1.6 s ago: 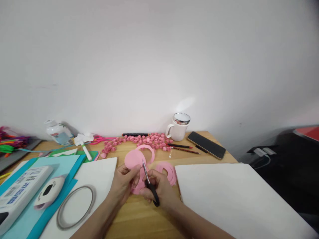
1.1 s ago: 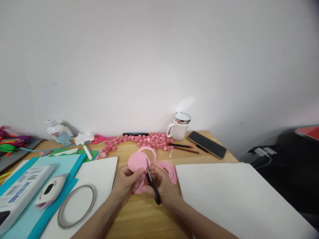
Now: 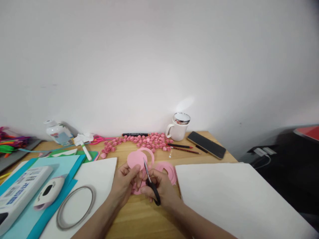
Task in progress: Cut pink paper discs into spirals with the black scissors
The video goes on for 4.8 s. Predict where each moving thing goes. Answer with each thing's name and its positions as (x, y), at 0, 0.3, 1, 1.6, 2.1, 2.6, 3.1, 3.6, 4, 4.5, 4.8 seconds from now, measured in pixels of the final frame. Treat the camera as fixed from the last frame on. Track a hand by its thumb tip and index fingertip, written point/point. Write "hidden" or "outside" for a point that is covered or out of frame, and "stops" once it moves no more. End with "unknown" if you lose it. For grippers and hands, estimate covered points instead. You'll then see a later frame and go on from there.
right hand: (139, 192)/(144, 183) (138, 194)/(145, 179) (139, 193)/(148, 180) (140, 193)/(147, 180) (140, 190)/(147, 181) (140, 188)/(146, 180) (139, 191)/(146, 183) (138, 193)/(146, 180) stops

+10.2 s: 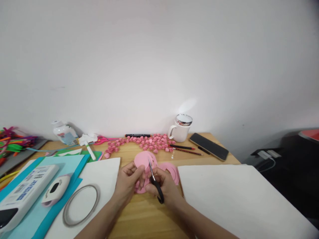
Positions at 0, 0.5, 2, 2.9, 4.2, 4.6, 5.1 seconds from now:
left hand: (146, 166)/(142, 174) (143, 164)/(142, 173) (144, 166)/(143, 179) (147, 167)/(144, 183) (139, 163)/(139, 179) (144, 166)/(143, 183) (147, 168)/(143, 185)

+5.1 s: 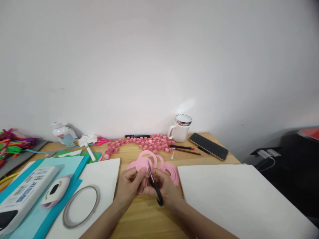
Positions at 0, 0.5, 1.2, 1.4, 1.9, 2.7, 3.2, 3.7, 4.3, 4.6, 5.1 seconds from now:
left hand: (146, 169)/(143, 186) (143, 167)/(141, 185) (140, 165)/(140, 182) (143, 167)/(141, 183) (146, 169)/(142, 187) (142, 166)/(141, 180) (142, 166)/(140, 181) (147, 170)/(141, 184) (144, 167)/(141, 179) (141, 165)/(140, 174) (142, 166)/(141, 178)

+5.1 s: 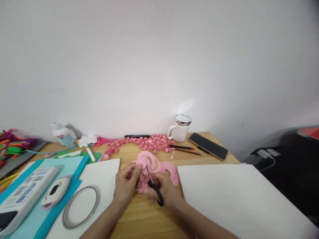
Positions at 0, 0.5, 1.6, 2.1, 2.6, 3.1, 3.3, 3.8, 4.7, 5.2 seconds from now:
black-handled scissors: (152, 183) (153, 183) (173, 166) (178, 162) (174, 152) (155, 153) (166, 145) (182, 138) (170, 179) (161, 164)
pink paper spiral: (147, 161) (148, 162) (156, 160) (158, 160) (158, 162) (154, 162) (154, 159) (167, 149) (163, 176) (158, 175)
small pink paper offcut: hidden hidden (143, 164) (170, 212) stops
pink paper disc: (141, 185) (141, 185) (141, 185) (141, 185) (141, 185) (141, 185) (141, 185) (141, 185) (141, 185) (135, 176)
left hand: (141, 166)/(141, 178) (145, 168)/(141, 180) (142, 166)/(140, 179) (152, 179)/(156, 173) (153, 183)/(160, 172) (156, 189)/(164, 183) (149, 179)/(155, 175) (145, 172)/(144, 162) (146, 174)/(142, 161) (145, 172)/(140, 157)
right hand: (141, 193)/(144, 186) (141, 195)/(146, 183) (163, 163)/(165, 163) (170, 159)/(172, 158) (167, 153)/(168, 147) (155, 155)/(153, 152) (159, 148)/(159, 145) (172, 143)/(174, 137) (172, 187)/(166, 176) (153, 166)/(156, 160)

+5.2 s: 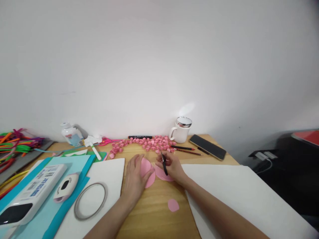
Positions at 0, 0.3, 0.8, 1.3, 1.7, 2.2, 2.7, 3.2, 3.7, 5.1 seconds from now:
black-handled scissors: (164, 162) (168, 162) (168, 183) (160, 167) (163, 165) (153, 178) stops
pink paper spiral: (161, 172) (162, 171) (167, 167) stops
pink paper disc: (146, 168) (145, 167) (138, 162) (137, 157) (144, 157) (138, 153) (141, 160) (140, 159) (136, 154) (140, 157)
left hand: (149, 169)/(144, 155) (147, 166)/(143, 157) (144, 164)/(141, 158) (137, 159)/(137, 162) (148, 165)/(147, 179) (142, 162)/(143, 178) (145, 166)/(142, 167) (144, 165)/(142, 168) (144, 164)/(142, 172) (145, 165)/(142, 173)
right hand: (157, 164)/(159, 158) (161, 163)/(163, 158) (160, 201)/(162, 192) (151, 165)/(156, 160) (153, 166)/(156, 163) (144, 188)/(147, 180) (145, 185)/(148, 177) (145, 186)/(146, 180) (144, 188)/(145, 185) (144, 189)/(147, 184)

